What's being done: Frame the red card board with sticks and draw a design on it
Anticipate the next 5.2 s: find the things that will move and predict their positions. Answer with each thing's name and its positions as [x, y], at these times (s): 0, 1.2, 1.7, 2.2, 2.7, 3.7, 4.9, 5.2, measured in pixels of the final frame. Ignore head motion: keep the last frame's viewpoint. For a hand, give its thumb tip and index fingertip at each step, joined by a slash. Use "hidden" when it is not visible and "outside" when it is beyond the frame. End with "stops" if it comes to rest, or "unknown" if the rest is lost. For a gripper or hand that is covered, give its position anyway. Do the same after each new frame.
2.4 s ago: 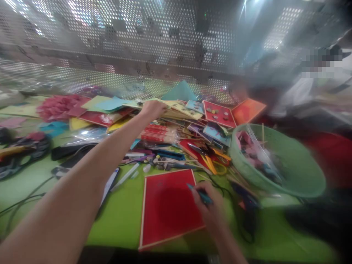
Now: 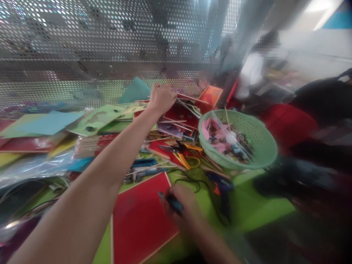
stack of stick-framed cards: [184, 102] [182, 105] [181, 98] [183, 109] [187, 96] [183, 109] stops
left hand: [175, 96]/[173, 101] [170, 108]/[171, 107] [170, 98]/[170, 99] [170, 120]/[170, 112] [177, 101]/[173, 100] [171, 125]/[178, 115] [172, 129]/[176, 115] [173, 128]/[184, 112]

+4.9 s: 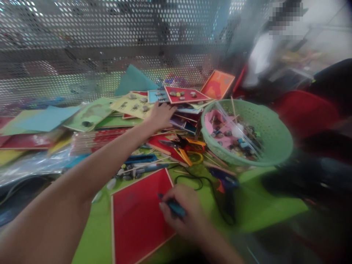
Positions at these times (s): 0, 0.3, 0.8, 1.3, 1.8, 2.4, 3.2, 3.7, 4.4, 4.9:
teal pen: [174, 206] [174, 206] [174, 207] [175, 208] [175, 207] [174, 205] [180, 192] [171, 192] [162, 195] [162, 197]
stack of stick-framed cards: [183, 100] [183, 100] [188, 87] [187, 85] [188, 85] [189, 96] [177, 106] stops
pale yellow decorated card: [133, 105] [133, 105] [132, 99] [125, 99] [125, 101] [127, 103] [135, 105] stops
left hand: [172, 123]/[177, 107] [174, 122]/[185, 104] [176, 96]/[181, 79] [175, 93]/[181, 77] [175, 94]/[182, 77] [172, 105]/[183, 88] unknown
right hand: [163, 204]/[164, 206] [163, 203]/[164, 206] [165, 203]/[165, 205] [167, 203]/[166, 207] [167, 202]/[167, 207] [166, 201]/[166, 205] [172, 187]/[175, 189] [164, 190]/[165, 189] [153, 195]/[161, 194] [155, 196]/[160, 196]

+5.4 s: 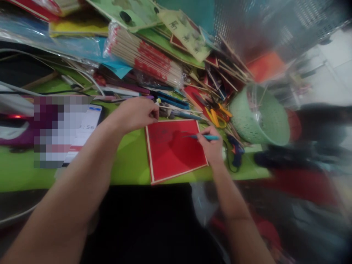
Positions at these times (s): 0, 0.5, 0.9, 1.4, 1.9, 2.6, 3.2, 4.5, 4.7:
teal pen: [204, 137] [209, 137] [213, 136] [209, 136] [208, 132] [198, 132] [197, 133] [200, 135] [210, 131]
right hand: [198, 134]/[201, 137] [203, 133]/[205, 137] [206, 132]/[209, 136] [203, 133]/[205, 137] [200, 130]/[202, 130] [192, 130]/[195, 131] [190, 130]/[193, 132] [194, 133]/[197, 135] [203, 128]/[205, 131]

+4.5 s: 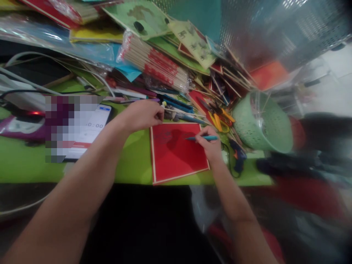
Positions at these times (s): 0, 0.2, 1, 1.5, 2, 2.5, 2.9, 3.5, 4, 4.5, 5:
teal pen: [202, 138] [213, 135] [209, 135] [209, 135] [211, 136] [210, 135] [212, 136] [213, 138] [210, 134] [203, 136] [203, 136]
right hand: [197, 136]/[200, 138] [206, 132]/[208, 135] [203, 132]/[206, 136] [203, 132]/[206, 136] [205, 132]/[207, 135] [204, 132]/[206, 135] [206, 133]/[208, 137] [206, 135]/[209, 139] [202, 133]/[206, 133] [196, 134]/[200, 135] [195, 135]/[200, 136]

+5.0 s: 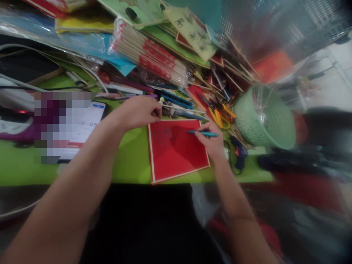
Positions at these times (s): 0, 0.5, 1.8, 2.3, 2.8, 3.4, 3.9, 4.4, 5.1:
teal pen: [203, 133] [202, 133] [199, 128] [204, 127] [208, 129] [209, 132] [213, 130] stops
right hand: [195, 132]/[200, 133] [194, 131]/[198, 133] [192, 126]/[195, 127] [196, 125]/[200, 126] [201, 126]/[204, 129] [203, 128]/[206, 133] [206, 127]/[208, 130] stops

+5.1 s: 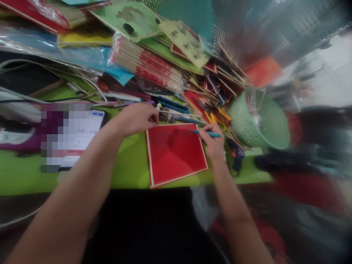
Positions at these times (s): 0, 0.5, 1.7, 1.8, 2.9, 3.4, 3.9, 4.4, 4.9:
teal pen: [207, 133] [201, 132] [200, 132] [200, 132] [200, 131] [202, 133] [200, 132] [197, 132] [202, 132]
right hand: [200, 130]/[202, 132] [195, 130]/[197, 131] [194, 130]/[196, 132] [194, 130]/[196, 133] [195, 129]/[197, 131] [196, 130]/[199, 133] [194, 129]/[196, 131] [192, 130]/[194, 132] [196, 129]/[198, 131]

